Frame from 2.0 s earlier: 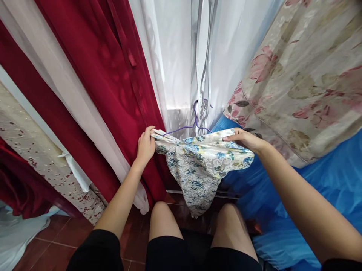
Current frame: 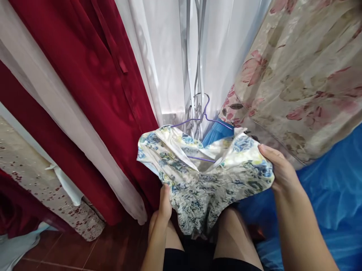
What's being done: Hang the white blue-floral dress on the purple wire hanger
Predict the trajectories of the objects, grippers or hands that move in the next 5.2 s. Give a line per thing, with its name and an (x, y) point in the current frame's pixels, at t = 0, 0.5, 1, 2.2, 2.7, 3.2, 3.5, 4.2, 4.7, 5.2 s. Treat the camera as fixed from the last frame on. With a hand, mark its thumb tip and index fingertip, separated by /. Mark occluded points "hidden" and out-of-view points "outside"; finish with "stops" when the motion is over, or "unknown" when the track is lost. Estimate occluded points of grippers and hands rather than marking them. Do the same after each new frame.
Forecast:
white blue-floral dress: (204, 184) (201, 183) (199, 184) (207, 175) (203, 174) (207, 188) (208, 177) (214, 185) (218, 221) (218, 207)
purple wire hanger: (203, 121) (205, 132) stops
left hand: (164, 182)/(172, 177) (195, 203)/(191, 193) (197, 208)/(191, 194) (202, 187)/(199, 188) (206, 200)/(208, 205) (207, 179)/(211, 178) (207, 145)/(209, 148) (176, 175)/(178, 175) (225, 190)/(229, 192) (175, 198)/(173, 197)
right hand: (258, 147)/(252, 149) (222, 196)/(220, 203) (207, 186)/(208, 192) (201, 185)/(204, 195) (211, 139)/(212, 151) (214, 145)/(210, 151) (210, 149)/(212, 158) (233, 188)/(231, 194) (228, 199)/(215, 207) (238, 185)/(240, 186)

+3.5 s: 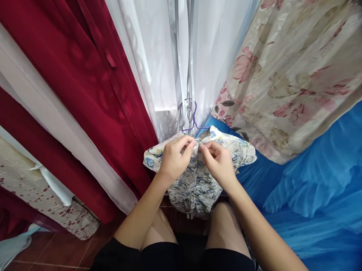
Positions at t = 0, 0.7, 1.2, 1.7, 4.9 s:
white blue-floral dress: (197, 173) (206, 180) (207, 214) (208, 201) hidden
left hand: (196, 141)/(198, 145) (169, 171)/(170, 171) (214, 185)/(218, 186) (168, 194)/(166, 193) unknown
right hand: (199, 146)/(201, 154) (223, 182)/(221, 188) (217, 193)/(205, 201) (227, 179)/(228, 180) (230, 215)/(222, 218)

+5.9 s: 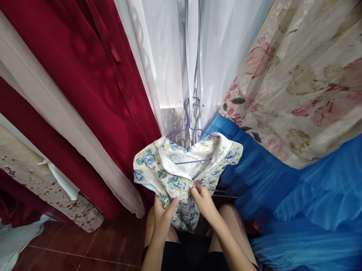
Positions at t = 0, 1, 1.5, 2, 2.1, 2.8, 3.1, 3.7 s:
white blue-floral dress: (187, 179) (195, 170) (187, 171) (195, 175) (197, 186) (248, 201) (214, 176) (189, 168)
left hand: (175, 196)/(162, 184) (198, 195)/(201, 194) (173, 135)/(175, 136) (163, 162)/(164, 167) (168, 165)/(170, 169) (212, 204)/(205, 210) (191, 180)/(189, 188) (143, 149)/(145, 145)
right hand: (191, 187)/(194, 195) (197, 143)/(195, 150) (193, 158)/(196, 166) (196, 188)/(201, 195) (203, 195)/(207, 202) (253, 163)/(252, 164) (229, 133)/(232, 135) (219, 141)/(212, 137)

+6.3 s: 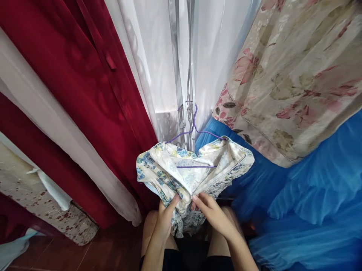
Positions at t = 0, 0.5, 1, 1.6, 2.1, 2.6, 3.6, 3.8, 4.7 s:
white blue-floral dress: (191, 184) (200, 183) (198, 176) (196, 185) (194, 170) (204, 176) (223, 235) (222, 220) (180, 173)
left hand: (177, 194)/(173, 186) (187, 199)/(173, 192) (205, 211)/(209, 215) (191, 166)/(193, 152) (137, 141)/(140, 141) (176, 172)/(178, 171) (221, 207)/(222, 210) (191, 207)/(184, 210) (150, 146)/(154, 145)
right hand: (195, 196)/(194, 208) (202, 200)/(208, 212) (209, 174)/(208, 181) (203, 154)/(206, 163) (194, 177)/(201, 183) (215, 189)/(218, 197) (226, 213)/(221, 210) (242, 200)/(246, 204) (206, 158)/(205, 162)

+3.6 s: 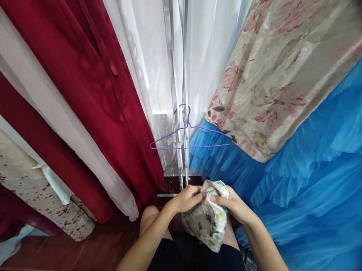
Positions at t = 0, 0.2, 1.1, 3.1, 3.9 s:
white blue-floral dress: (208, 216) (209, 206) (174, 169) (182, 180) (198, 186)
left hand: (207, 194)/(209, 198) (183, 197)/(178, 201) (148, 145)/(151, 144) (144, 144)/(144, 138) (166, 147)/(168, 140)
right hand: (210, 198)/(207, 197) (224, 188)/(227, 192) (198, 155)/(196, 159) (227, 143)/(209, 150) (243, 185)/(220, 178)

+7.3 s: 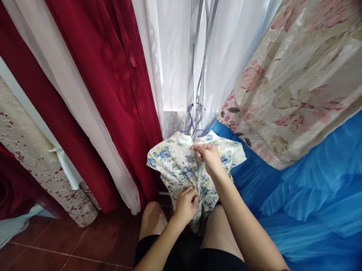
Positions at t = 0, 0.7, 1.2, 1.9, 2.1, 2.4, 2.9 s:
white blue-floral dress: (193, 172) (189, 166) (200, 171) (204, 206) (219, 201) (211, 179) (190, 170)
left hand: (196, 200)/(198, 202) (175, 132)/(177, 133) (162, 164)/(162, 164) (208, 183)/(214, 177) (203, 203)/(199, 202) (185, 180)/(181, 185) (153, 147)/(154, 144)
right hand: (194, 145)/(196, 154) (192, 156)/(194, 162) (199, 169)/(200, 177) (206, 185)/(207, 186) (232, 172)/(241, 175) (223, 139)/(224, 140) (214, 143)/(207, 140)

